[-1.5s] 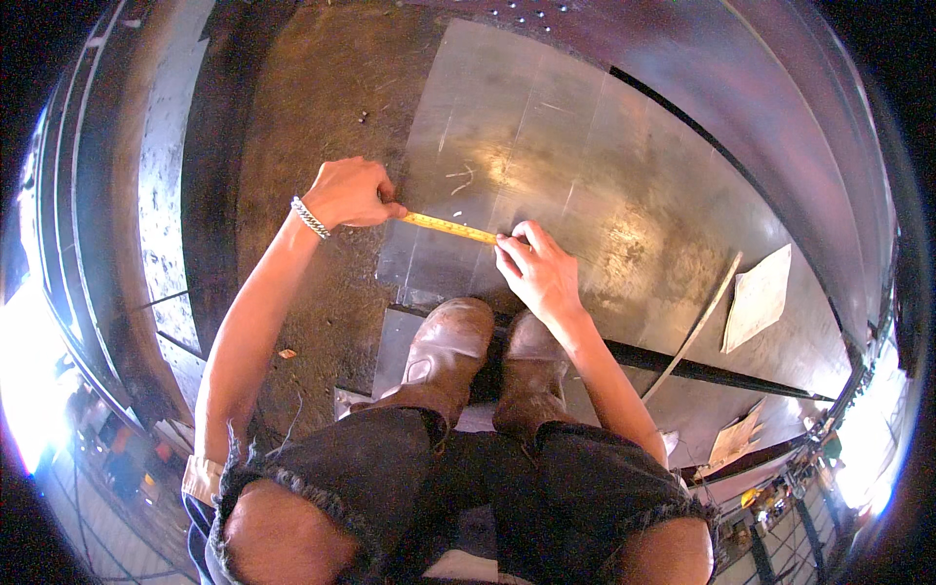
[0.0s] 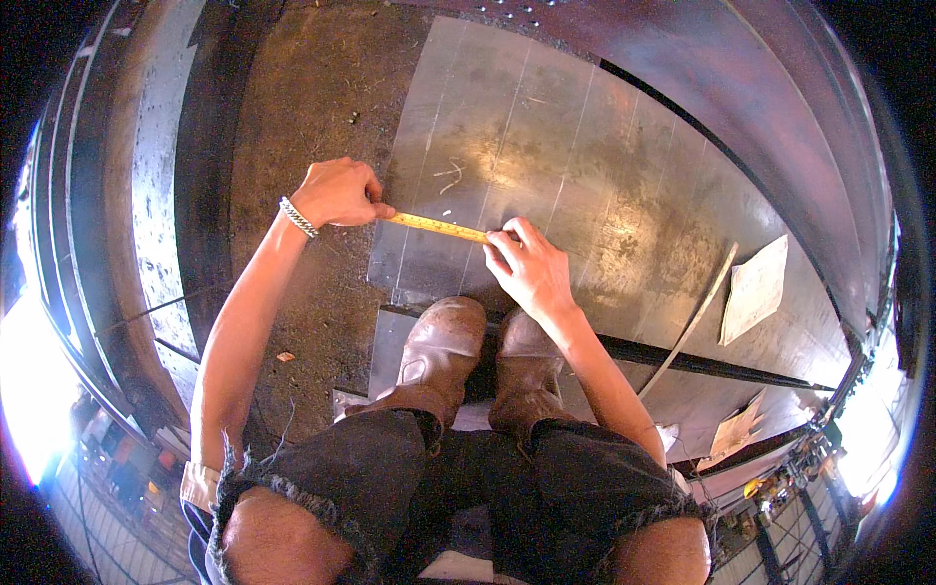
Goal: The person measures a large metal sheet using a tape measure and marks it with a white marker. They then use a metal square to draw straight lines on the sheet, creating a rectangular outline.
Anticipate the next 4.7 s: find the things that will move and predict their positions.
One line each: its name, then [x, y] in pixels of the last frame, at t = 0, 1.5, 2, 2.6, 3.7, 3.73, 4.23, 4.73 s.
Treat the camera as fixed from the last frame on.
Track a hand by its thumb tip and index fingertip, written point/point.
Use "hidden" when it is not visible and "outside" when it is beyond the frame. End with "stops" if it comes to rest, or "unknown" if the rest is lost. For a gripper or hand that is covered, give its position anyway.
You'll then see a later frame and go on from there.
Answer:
white chalk marker: hidden [431, 213] [433, 214] [433, 216] [432, 216] [431, 216] [478, 187] [473, 208]
right hand: [490, 250]/[498, 242] [428, 198]/[436, 201] [430, 199]/[442, 198] [433, 193]/[441, 199] [435, 195]/[442, 202] [438, 192]/[446, 198] [485, 168]/[488, 174] [473, 183]/[476, 183]

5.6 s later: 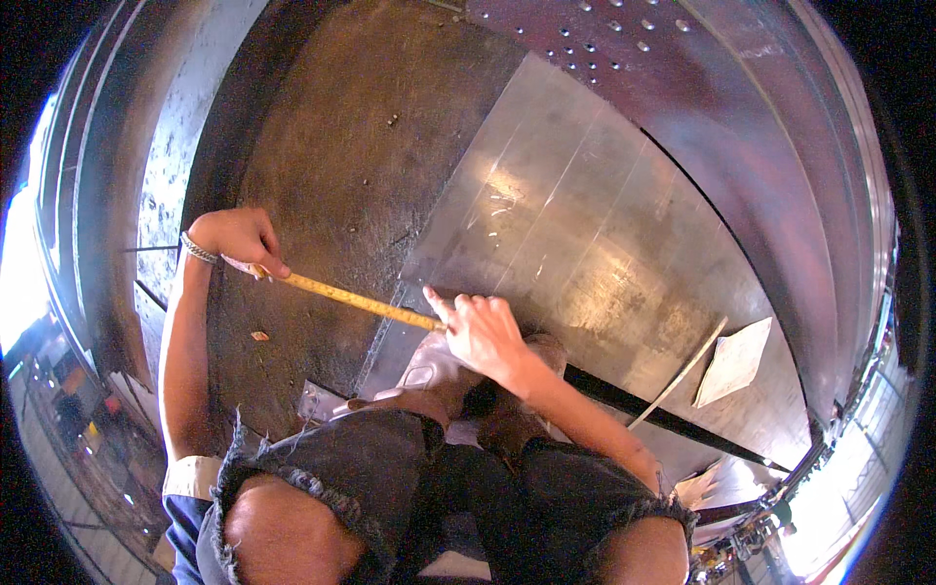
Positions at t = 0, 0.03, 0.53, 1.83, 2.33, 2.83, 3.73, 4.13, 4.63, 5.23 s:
yellow tape measure: [325, 290] [322, 292] [328, 286] [374, 212] [626, 319] [643, 383] stops
white chalk marker: hidden hidden hidden hidden [609, 285] hidden hidden [662, 246] hidden hidden
L-shaped metal square: [682, 373] [682, 373] [682, 373] [682, 373] [682, 373] [682, 373] [726, 410] [688, 372] [632, 306] [592, 178]
left hand: [284, 276]/[269, 274] [282, 278]/[266, 275] [284, 274]/[268, 272] [331, 215]/[315, 236] [616, 292]/[607, 284] [537, 208]/[538, 208] [591, 152]/[581, 135] [664, 374]/[705, 297] [559, 302]/[550, 299] [505, 272]/[509, 260]
right hand: [451, 314]/[431, 281] [454, 308]/[434, 277] [475, 264]/[459, 224] [608, 114]/[610, 106] [574, 311]/[607, 289] [627, 373]/[650, 390] [688, 438]/[691, 437] [720, 410]/[731, 404] [663, 294]/[677, 246] [524, 254]/[519, 248]

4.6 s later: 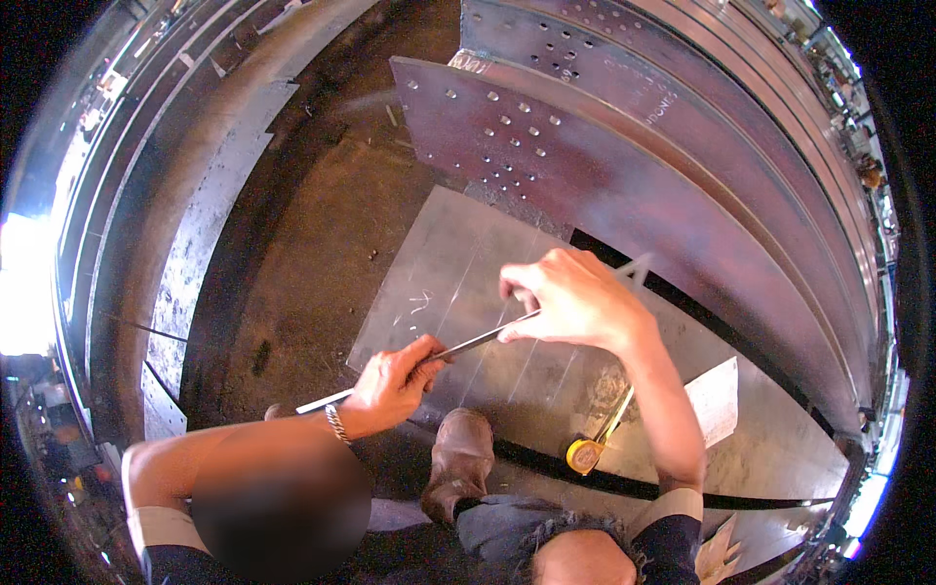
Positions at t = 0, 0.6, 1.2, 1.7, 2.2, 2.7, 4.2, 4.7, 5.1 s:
white chalk marker: hidden hidden [420, 307] [408, 346] [337, 301] [331, 299] [330, 298] [346, 245] [346, 245]
L-shaped metal square: [471, 344] [465, 266] [451, 245] [464, 278] [456, 301] [439, 296] [443, 307] stops
left hand: [441, 363]/[439, 365] [423, 360]/[433, 354] [422, 320]/[420, 335] [399, 357]/[395, 360] [338, 308]/[341, 318] [333, 308]/[337, 306] [333, 300]/[326, 302] [339, 262]/[333, 256] [340, 259]/[339, 249]
right hand: [510, 336]/[521, 298] [429, 340]/[428, 337] [541, 224]/[552, 221] [548, 228]/[554, 229] [558, 231]/[575, 241] [545, 225]/[569, 240] stops

